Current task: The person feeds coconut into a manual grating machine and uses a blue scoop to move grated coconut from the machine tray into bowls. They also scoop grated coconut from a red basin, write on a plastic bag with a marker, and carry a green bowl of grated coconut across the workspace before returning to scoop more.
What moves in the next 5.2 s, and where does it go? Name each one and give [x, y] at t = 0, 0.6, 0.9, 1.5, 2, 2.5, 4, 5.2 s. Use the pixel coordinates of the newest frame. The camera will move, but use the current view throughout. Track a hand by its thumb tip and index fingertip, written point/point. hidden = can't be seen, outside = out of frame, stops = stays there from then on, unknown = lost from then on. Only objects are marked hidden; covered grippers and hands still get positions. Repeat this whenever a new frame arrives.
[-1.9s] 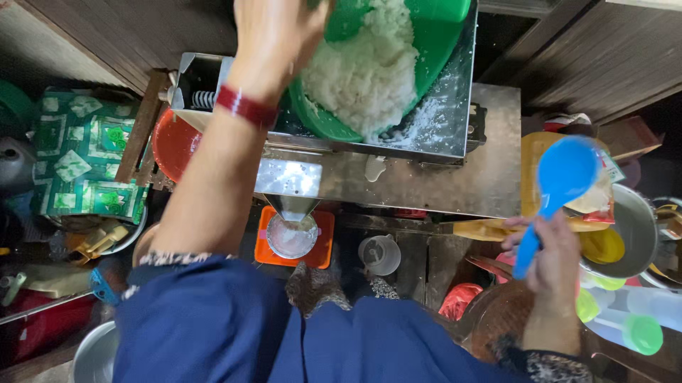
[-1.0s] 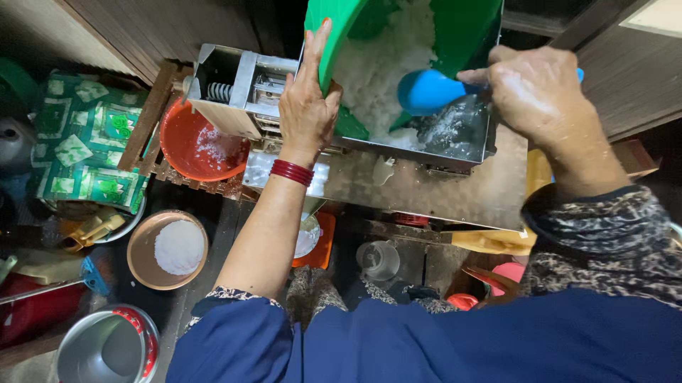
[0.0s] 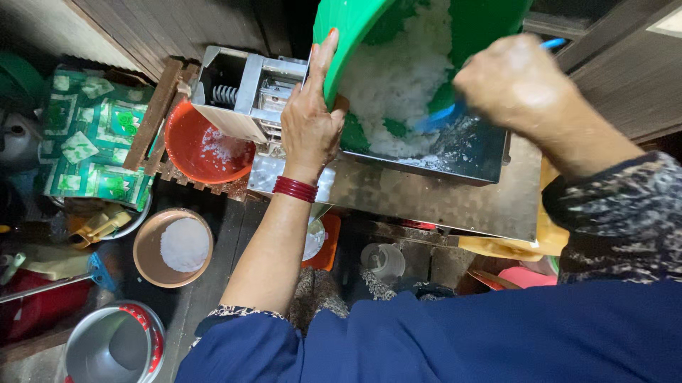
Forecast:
green plastic basin: [416, 62] [416, 63] [414, 63] [412, 60] [408, 59] [408, 57] [400, 57] [417, 49]
blue plastic scoop: [448, 114] [447, 133] [415, 137] [434, 129] [432, 106] [454, 73] [460, 3] [457, 38]
right hand: [472, 92]/[475, 93] [492, 117]/[492, 119] [431, 125]/[441, 129] [465, 124]/[464, 122] [457, 92]/[462, 96] [472, 78]/[480, 84] [480, 40]/[491, 51] [470, 74]/[478, 76]

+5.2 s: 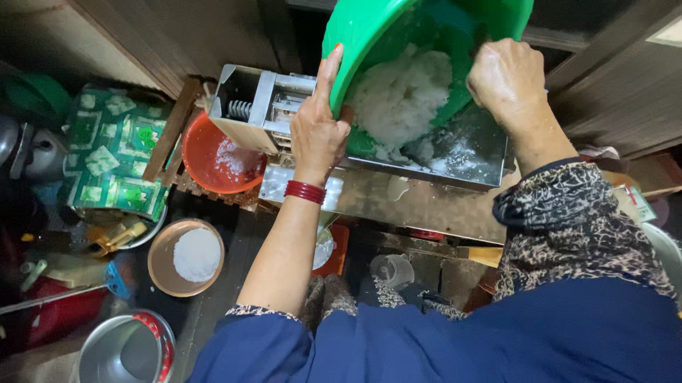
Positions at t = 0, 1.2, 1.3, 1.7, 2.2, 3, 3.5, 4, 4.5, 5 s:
green plastic basin: [421, 62] [432, 44] [435, 50] [432, 49] [426, 64] [418, 66] [414, 68] [413, 69] [415, 61] [423, 35]
blue plastic scoop: [460, 51] [448, 116] [434, 131] [411, 123] [436, 113] [449, 125] [424, 132] [447, 107] [468, 109] [481, 29]
left hand: [340, 113]/[334, 47] [354, 109]/[344, 44] [352, 111]/[345, 44] [347, 113]/[347, 42] [349, 108]/[339, 42] [342, 109]/[333, 42] [339, 108]/[330, 42] [336, 111]/[336, 43] [364, 108]/[399, 86] [350, 45]/[374, 19]
right hand: [474, 84]/[482, 87] [478, 131]/[486, 134] [472, 145]/[480, 145] [438, 140]/[443, 133] [462, 127]/[470, 134] [474, 121]/[479, 123] [448, 122]/[454, 125] [484, 130]/[472, 106] [501, 124]/[500, 98] [495, 104]/[504, 74]

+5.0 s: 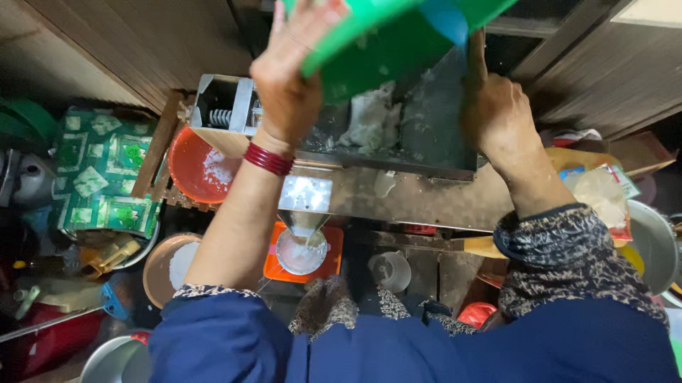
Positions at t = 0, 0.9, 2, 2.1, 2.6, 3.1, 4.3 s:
green plastic basin: [389, 32] [379, 39] [390, 39] [390, 36] [222, 52] [166, 99] [208, 280]
blue plastic scoop: [450, 23] [365, 69] [442, 13] [401, 56] [378, 138] [376, 125] [393, 124]
left hand: [320, 47]/[339, 20] [287, 43]/outside [313, 46]/[321, 8] [311, 52]/[321, 16] [224, 89]/[204, 84] [210, 184]/[202, 172] [217, 332]/[203, 332]
right hand: [470, 95]/[475, 66] [411, 86]/[417, 81] [458, 68]/[459, 59] [444, 93]/[438, 79] [408, 138]/[408, 133] [402, 126]/[405, 125] [416, 122]/[418, 119]

